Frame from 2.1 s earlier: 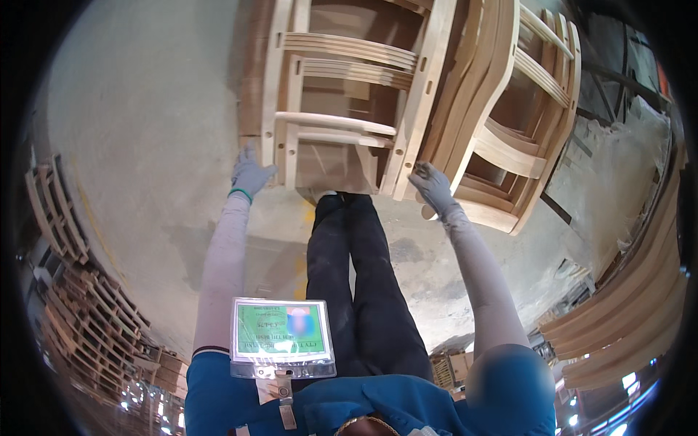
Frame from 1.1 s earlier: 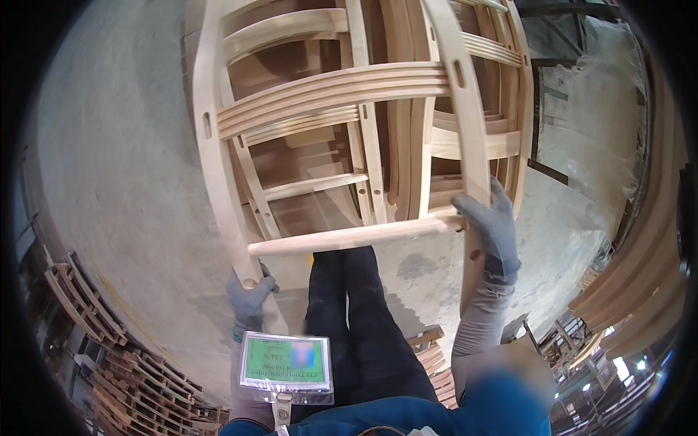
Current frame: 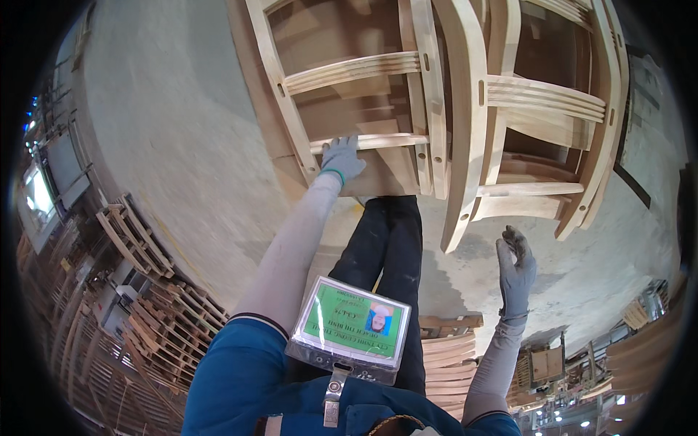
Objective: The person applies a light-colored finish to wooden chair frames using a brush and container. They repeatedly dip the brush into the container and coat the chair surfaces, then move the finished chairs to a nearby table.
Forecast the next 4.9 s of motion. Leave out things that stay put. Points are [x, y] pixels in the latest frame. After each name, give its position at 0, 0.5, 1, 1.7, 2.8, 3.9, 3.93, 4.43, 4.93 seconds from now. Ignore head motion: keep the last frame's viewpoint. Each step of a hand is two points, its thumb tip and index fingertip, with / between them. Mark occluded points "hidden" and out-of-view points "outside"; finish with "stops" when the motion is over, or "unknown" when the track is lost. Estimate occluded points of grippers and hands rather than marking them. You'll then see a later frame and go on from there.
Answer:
light wooden chair back frame: [351, 71] [349, 65] [294, 38] [298, 282] [307, 269] outside outside outside outside
left hand: [361, 161]/[353, 134] [350, 168]/[343, 160] [272, 181]/[269, 171] [323, 411]/[331, 386] [191, 285]/[209, 276] unknown
right hand: [501, 242]/[509, 231] [497, 232]/[504, 211] [434, 278]/[458, 233] outside/[469, 389] [395, 415]/[421, 374] outside outside outside outside

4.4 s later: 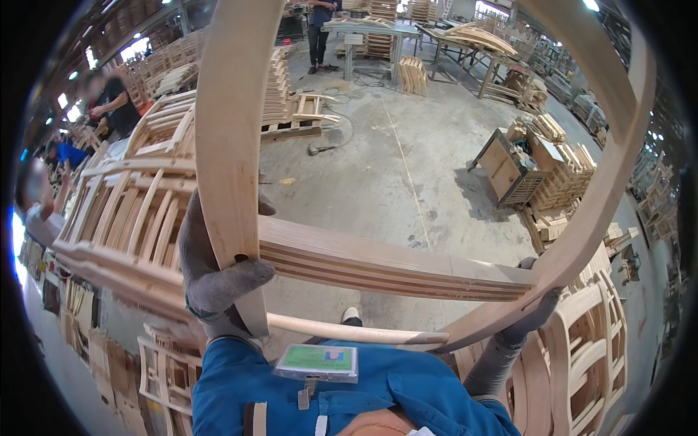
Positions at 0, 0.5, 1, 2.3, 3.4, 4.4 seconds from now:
light wooden chair back frame: [398, 265] [406, 84] [402, 43] [368, 25] [353, 23] [346, 24]
left hand: [261, 276]/[225, 171] [363, 52]/[364, 25] [397, 43]/[383, 36] [360, 23]/[357, 23] [349, 20]/[347, 22] [341, 22]/[340, 25]
right hand: [556, 290]/[546, 255] [534, 125]/[518, 120] [473, 68]/[460, 64] [392, 30]/[392, 33] [373, 23]/[373, 27] [361, 24]/[361, 27]

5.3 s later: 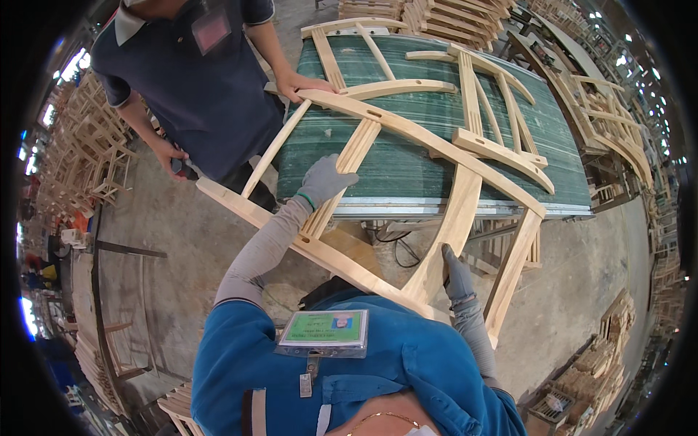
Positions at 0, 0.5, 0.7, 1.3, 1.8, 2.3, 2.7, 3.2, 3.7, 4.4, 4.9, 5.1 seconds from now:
light wooden chair back frame: [382, 202] [359, 195] [351, 197] stops
left hand: [357, 177]/[339, 162] [324, 168]/[299, 150] [317, 171]/[291, 157] [307, 185]/[284, 177] [283, 244]/[297, 241] [292, 245]/[300, 247] stops
right hand: [447, 247]/[442, 247] [422, 224]/[418, 237] [415, 227]/[418, 243] [416, 244]/[409, 253] [408, 235]/[403, 248] [491, 192]/[507, 187] [482, 193]/[507, 193] stops

